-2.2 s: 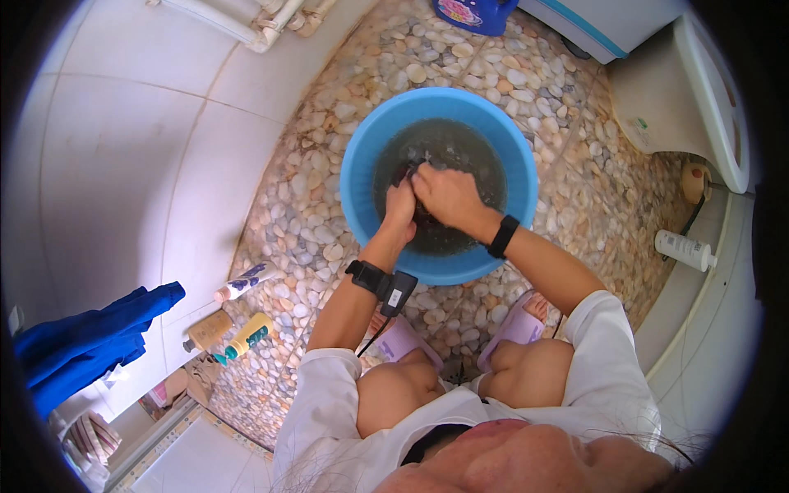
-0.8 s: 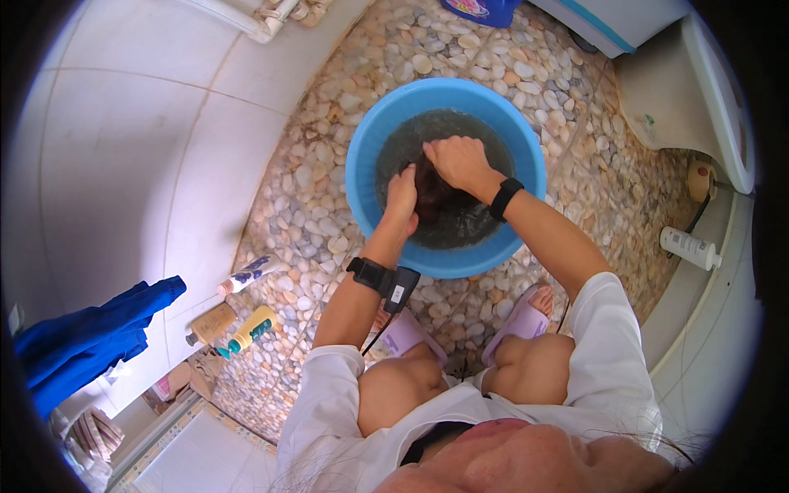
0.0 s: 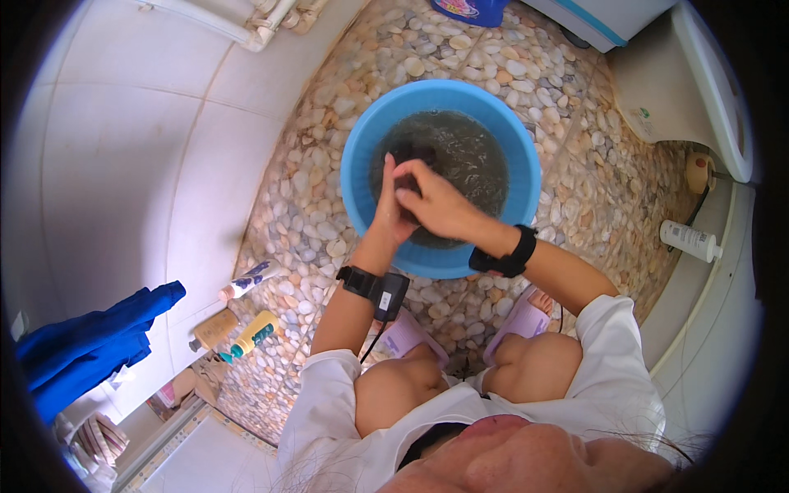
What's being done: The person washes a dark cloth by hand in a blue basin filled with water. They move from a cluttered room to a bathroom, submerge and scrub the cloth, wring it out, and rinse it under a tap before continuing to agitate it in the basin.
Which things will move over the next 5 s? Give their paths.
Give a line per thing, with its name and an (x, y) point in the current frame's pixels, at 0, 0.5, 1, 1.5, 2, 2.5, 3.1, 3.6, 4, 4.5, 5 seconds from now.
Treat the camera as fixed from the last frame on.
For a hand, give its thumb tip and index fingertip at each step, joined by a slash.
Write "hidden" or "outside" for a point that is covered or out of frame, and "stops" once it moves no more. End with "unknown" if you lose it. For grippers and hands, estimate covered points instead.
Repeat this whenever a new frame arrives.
dark brown cloth: (413, 176) (419, 179) (423, 164) (398, 165) (440, 176) (417, 189) (439, 184) (437, 193) (417, 177) (428, 168) (432, 197)
left hand: (385, 161)/(421, 165) (408, 168)/(419, 164) (414, 183)/(421, 201) (410, 166)/(427, 167) (461, 205)/(437, 184) (406, 159)/(426, 163) (406, 158)/(409, 158) (419, 180)/(447, 194) (414, 177)/(435, 176) (399, 175)/(395, 171) (408, 174)/(430, 186)
right hand: (402, 193)/(399, 176) (421, 149)/(433, 154) (452, 175)/(455, 159) (405, 177)/(413, 176) (435, 158)/(440, 137) (411, 193)/(405, 173) (436, 136)/(444, 143) (432, 179)/(439, 154) (408, 202)/(414, 184) (453, 142)/(455, 137) (429, 174)/(434, 159)

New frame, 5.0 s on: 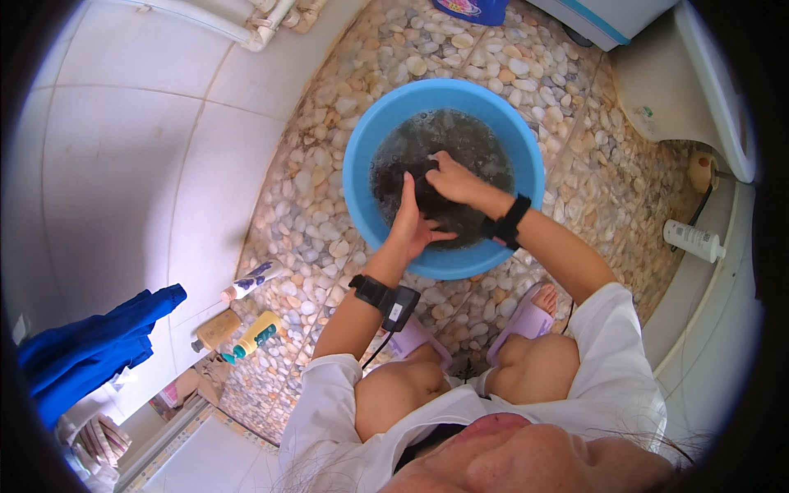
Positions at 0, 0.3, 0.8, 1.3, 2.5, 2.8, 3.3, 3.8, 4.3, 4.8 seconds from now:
dark brown cloth: (433, 197) (405, 167) (430, 173) (424, 189) (425, 194) (402, 189) (428, 176) (434, 195) (411, 181) (413, 163)
left hand: (408, 174)/(431, 186) (402, 161)/(415, 159) (403, 165)/(391, 161) (408, 164)/(431, 178) (395, 160)/(424, 168) (395, 157)/(412, 158) (383, 159)/(397, 160) (408, 169)/(435, 186) (398, 169)/(415, 165) (390, 170)/(377, 167)
right hand: (429, 174)/(434, 159) (399, 186)/(408, 177) (456, 148)/(457, 137) (425, 179)/(420, 160) (420, 178)/(422, 162) (398, 197)/(402, 185) (442, 143)/(446, 142) (416, 168)/(429, 148) (395, 178)/(406, 174) (441, 156)/(448, 138)

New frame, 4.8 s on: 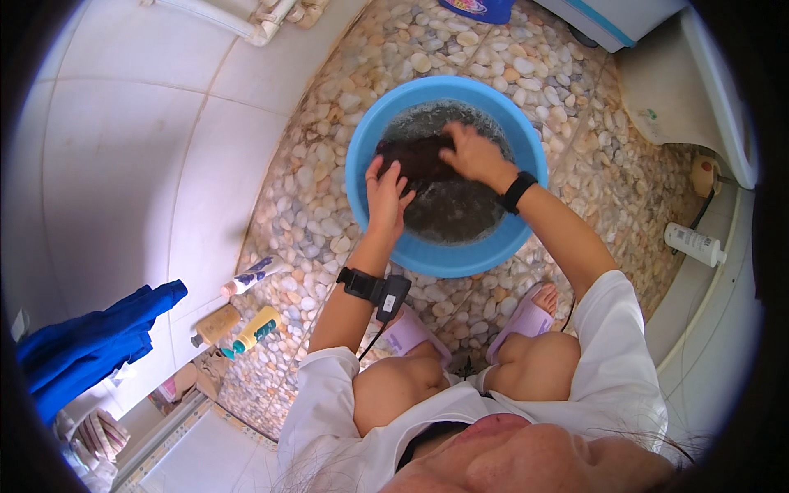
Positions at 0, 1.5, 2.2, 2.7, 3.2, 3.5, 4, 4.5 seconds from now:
dark brown cloth: (419, 159) (466, 196) (426, 190) (434, 164) (459, 153) (455, 117) (464, 96) (453, 191)
left hand: (396, 165)/(383, 162) (419, 167)/(433, 179) (412, 160)/(428, 160) (364, 155)/(362, 141) (449, 191)/(430, 174) (450, 166)/(439, 152) (299, 97)/(316, 71) (434, 209)/(437, 196)
right hand: (448, 153)/(455, 135) (445, 164)/(446, 147) (421, 157)/(432, 160) (497, 105)/(492, 109) (468, 115)/(455, 111) (485, 85)/(443, 61) (636, 104)/outside (481, 184)/(477, 181)

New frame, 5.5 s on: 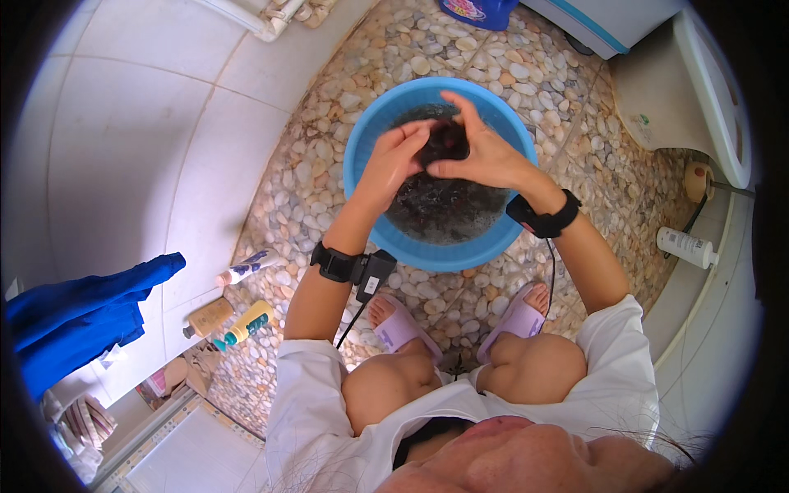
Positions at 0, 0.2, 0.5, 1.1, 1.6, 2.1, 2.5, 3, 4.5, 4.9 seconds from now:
dark brown cloth: (443, 144) (430, 145) (431, 152) (423, 174) (422, 168) (428, 156) (426, 170) (413, 184) (430, 175) (414, 176)
left hand: (426, 130)/(438, 126) (395, 136)/(411, 138) (406, 149)/(445, 161) (405, 151)/(423, 151) (391, 154)/(437, 162) (403, 153)/(429, 153) (391, 148)/(413, 143) (398, 143)/(434, 146) (406, 151)/(423, 151) (383, 152)/(405, 165)
right hand: (431, 156)/(438, 121) (438, 150)/(435, 129) (414, 163)/(422, 157) (432, 153)/(440, 163) (434, 179)/(427, 164) (404, 181)/(412, 184) (447, 160)/(439, 142) (414, 204)/(404, 183) (444, 143)/(449, 142) (433, 187)/(426, 164)

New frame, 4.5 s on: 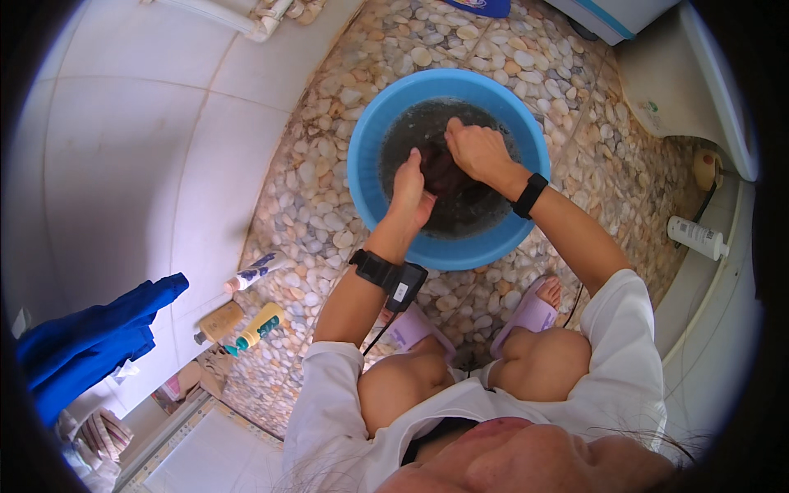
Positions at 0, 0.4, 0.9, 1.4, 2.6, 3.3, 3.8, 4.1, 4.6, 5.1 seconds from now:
dark brown cloth: (441, 170) (425, 171) (426, 185) (430, 163) (445, 169) (471, 154) (473, 166) (476, 176) (471, 169) (459, 182)
left hand: (415, 146)/(433, 145) (391, 147)/(415, 159) (413, 146)/(436, 153) (411, 142)/(424, 139) (421, 165)/(406, 160) (438, 151)/(467, 152) (448, 156)/(474, 151) (465, 173)/(488, 175) (495, 196)/(493, 188) (473, 170)/(490, 174)
right hand: (454, 136)/(460, 135) (444, 182)/(436, 159) (419, 198)/(415, 187) (433, 147)/(433, 145) (481, 167)/(462, 152) (496, 120)/(483, 104) (501, 120)/(465, 139) (471, 134)/(457, 141) (458, 155)/(464, 131) (471, 135)/(464, 118)

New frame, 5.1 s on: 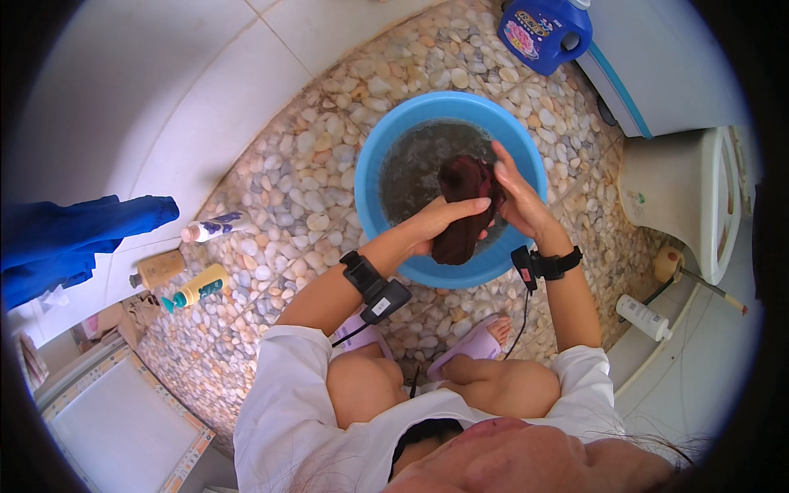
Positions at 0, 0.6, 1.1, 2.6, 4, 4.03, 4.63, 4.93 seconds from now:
dark brown cloth: (465, 205) (467, 222) (466, 219) (460, 198) (455, 211) (455, 208) (388, 212) (393, 210)
left hand: (487, 198)/(494, 207) (485, 210)/(486, 215) (482, 194)/(498, 218) (450, 155)/(478, 175) (461, 196)/(463, 189) (453, 180)/(454, 169) (379, 174)/(365, 159) (380, 175)/(364, 160)
right hand: (494, 166)/(485, 148) (458, 184)/(467, 177) (499, 168)/(478, 148) (458, 237)/(459, 205) (461, 184)/(448, 194) (462, 179)/(448, 188) (545, 192)/(559, 177) (533, 205)/(538, 200)

